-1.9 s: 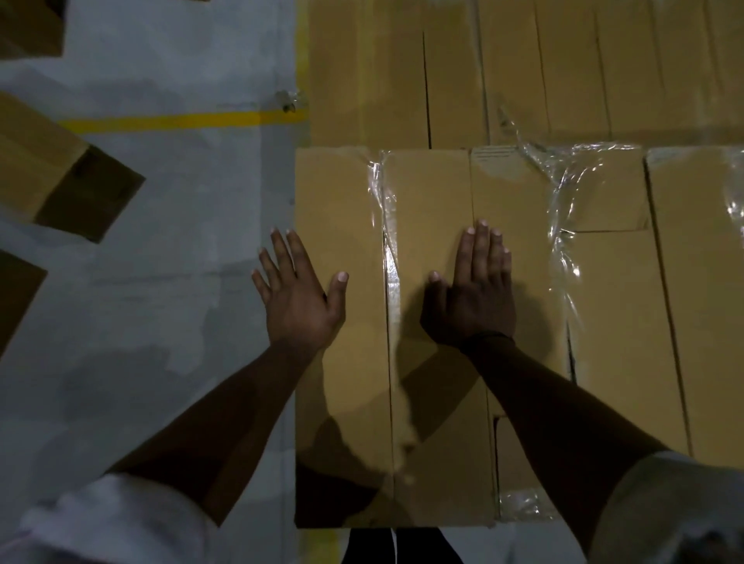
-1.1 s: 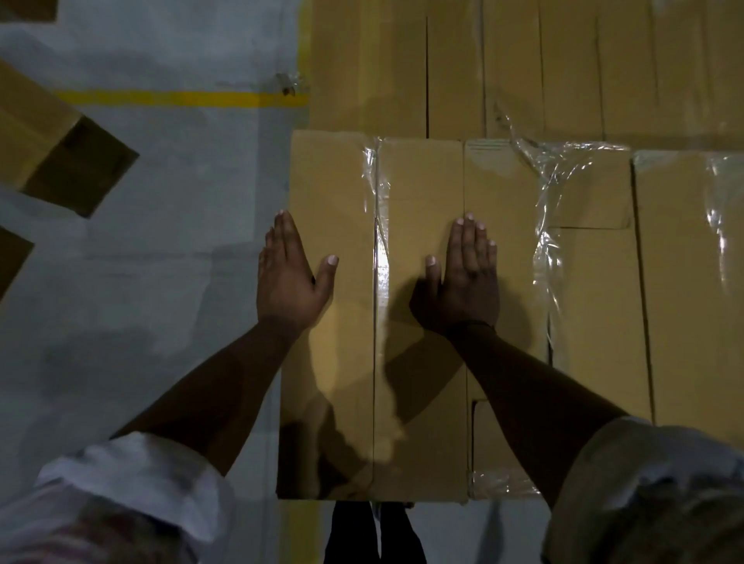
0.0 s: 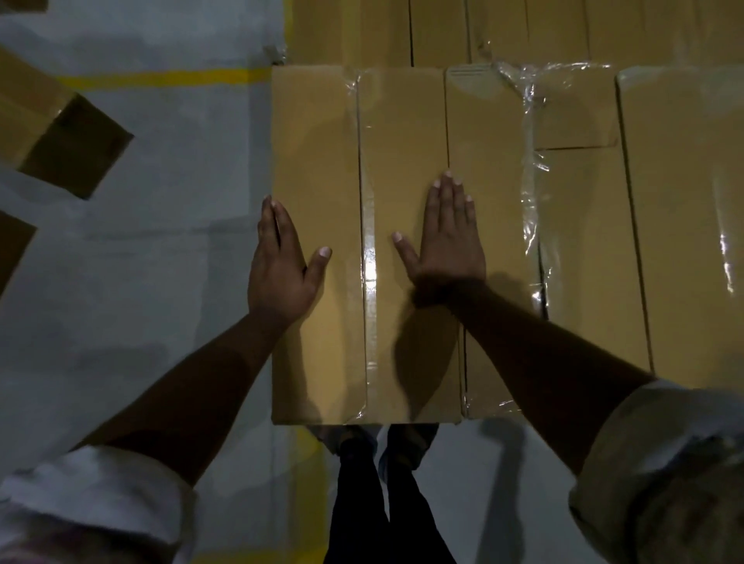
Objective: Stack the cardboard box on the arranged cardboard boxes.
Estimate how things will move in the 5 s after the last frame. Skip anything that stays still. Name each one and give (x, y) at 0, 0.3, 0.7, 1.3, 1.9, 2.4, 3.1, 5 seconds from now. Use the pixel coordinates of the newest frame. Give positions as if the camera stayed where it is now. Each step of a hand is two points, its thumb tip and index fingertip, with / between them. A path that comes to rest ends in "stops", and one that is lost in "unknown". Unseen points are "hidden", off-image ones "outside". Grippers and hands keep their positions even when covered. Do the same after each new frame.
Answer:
cardboard box with yellowish tape: (55, 128) (55, 128) (55, 128) (55, 128) (55, 128) (55, 128) (55, 128) (2, 111)
left hand: (325, 246)/(275, 205) (325, 247)/(276, 205) (352, 294)/(288, 248) (140, 553)/(34, 458) outside outside outside outside
right hand: (399, 231)/(440, 185) (395, 257)/(438, 207) (407, 301)/(444, 235) (207, 542)/(284, 361) outside outside outside outside

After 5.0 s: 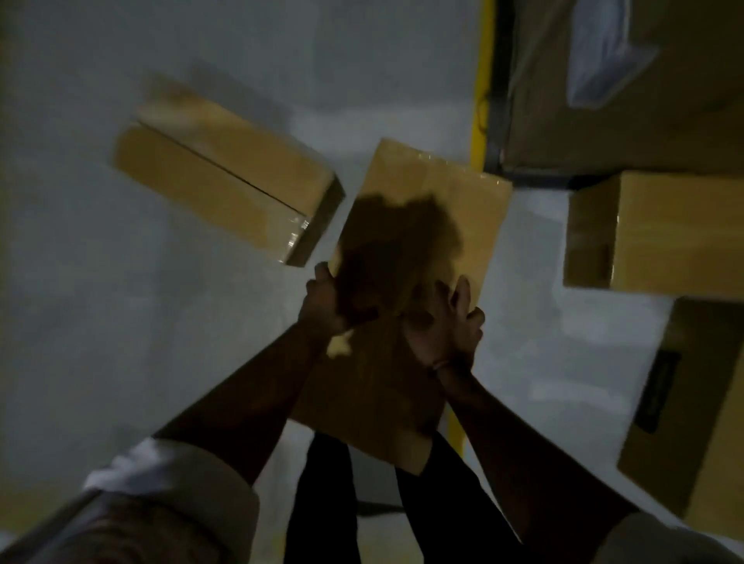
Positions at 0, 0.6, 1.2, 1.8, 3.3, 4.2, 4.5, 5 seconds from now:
cardboard box with yellowish tape: (401, 297) outside outside outside outside outside outside outside
left hand: (363, 294)/(329, 274) outside unknown
right hand: (398, 314)/(438, 284) outside outside unknown

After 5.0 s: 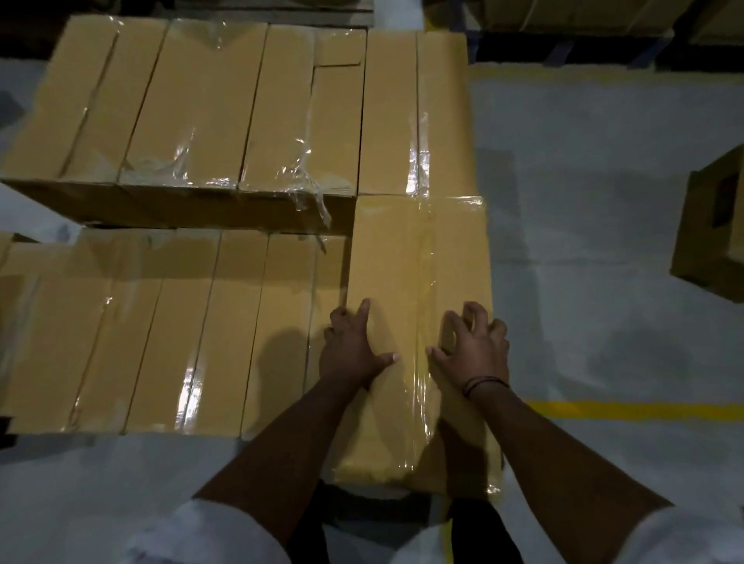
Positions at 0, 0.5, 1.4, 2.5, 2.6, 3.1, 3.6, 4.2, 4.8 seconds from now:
cardboard box with yellowish tape: (421, 335) (423, 334) (426, 373) (435, 370) (437, 368) (428, 344) (426, 329) (420, 311) (411, 305)
left hand: (401, 359)/(364, 298) (391, 365)/(371, 307) (358, 502)/(355, 433) (385, 510)/(367, 443) (391, 513)/(366, 442) (393, 434)/(365, 380) (397, 287)/(377, 254) (403, 215)/(383, 185) (385, 213)/(379, 190)
right hand: (430, 350)/(449, 318) (436, 351)/(451, 319) (472, 480)/(467, 449) (487, 485)/(485, 446) (480, 487)/(491, 449) (475, 394)/(501, 372) (465, 272)/(486, 250) (459, 196)/(476, 179) (453, 198)/(469, 187)

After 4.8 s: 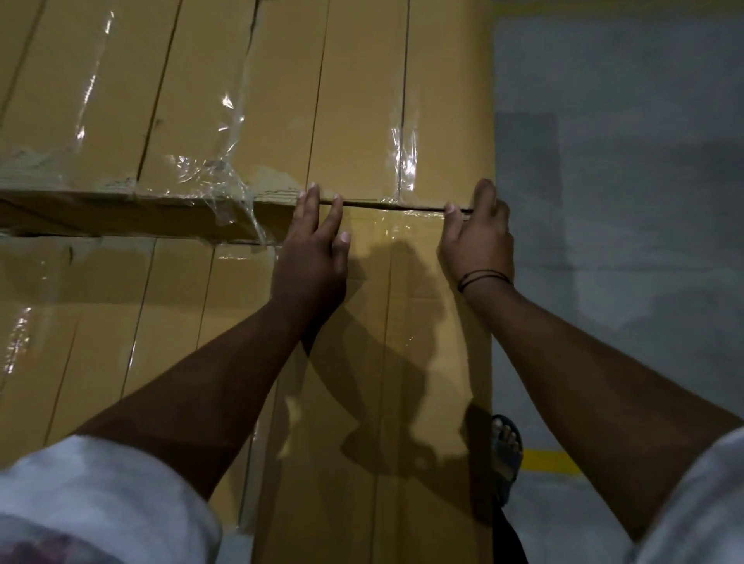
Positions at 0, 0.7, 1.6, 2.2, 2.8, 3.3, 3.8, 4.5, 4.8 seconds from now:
cardboard box with yellowish tape: (381, 378) (381, 387) (360, 351) (355, 362) (363, 367) (376, 377) (381, 379) (384, 344) (384, 344)
left hand: (343, 232)/(335, 195) (352, 363)/(335, 308) outside outside outside/(431, 530) (404, 537)/(334, 456) (403, 543)/(343, 452) outside outside
right hand: (454, 206)/(483, 185) (466, 344)/(505, 317) (489, 534)/(468, 531) (494, 455)/(482, 443) (516, 461)/(496, 423) (482, 483)/(508, 432) (478, 490)/(521, 445) outside outside

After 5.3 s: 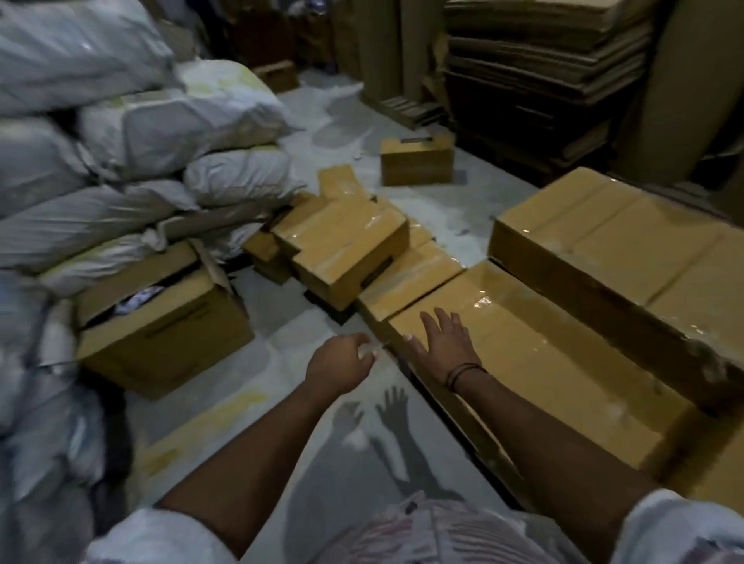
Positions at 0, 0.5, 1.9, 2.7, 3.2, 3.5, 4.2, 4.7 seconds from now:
cardboard box with wrinkled clear tape: (352, 251) (352, 251) (352, 251) (360, 254) (374, 238) (379, 240) (456, 329) (550, 349)
left hand: (379, 349)/(368, 338) (354, 285)/(349, 284) (329, 219)/(331, 220) (353, 227)/(352, 221) (362, 208)/(369, 201) (367, 202)/(377, 193) (440, 279)/(457, 268) (555, 297)/(565, 284)
right hand: (409, 334)/(424, 313) (363, 283)/(378, 270) (347, 225)/(363, 228) (361, 237)/(380, 235) (378, 212)/(394, 212) (381, 209)/(404, 209) (460, 290)/(499, 302) (573, 310)/(612, 323)

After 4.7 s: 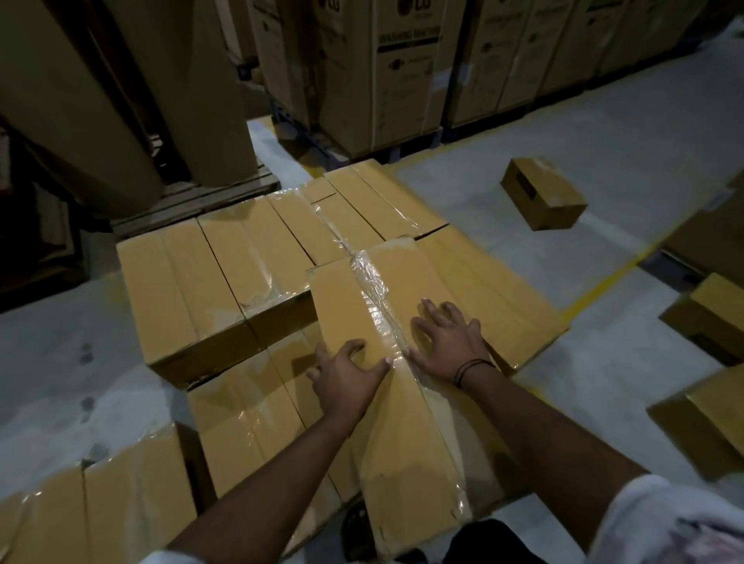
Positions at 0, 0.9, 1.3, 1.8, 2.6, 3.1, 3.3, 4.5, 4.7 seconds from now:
cardboard box with wrinkled clear tape: (407, 378) (433, 294) (429, 303) (422, 317) (440, 328) (441, 332) (440, 333) (449, 330) (449, 330)
left hand: (391, 359)/(364, 341) (417, 283)/(383, 281) (410, 293)/(381, 295) (409, 314)/(379, 314) (472, 403)/(426, 367) (469, 410)/(429, 384) (468, 410)/(429, 385) (517, 367)/(497, 337) (525, 373)/(499, 345)
right hand: (406, 349)/(415, 321) (431, 285)/(428, 270) (429, 298)/(424, 282) (430, 314)/(420, 297) (508, 385)/(483, 340) (508, 372)/(483, 344) (508, 370)/(482, 345) (522, 358)/(499, 334) (531, 360)/(506, 345)

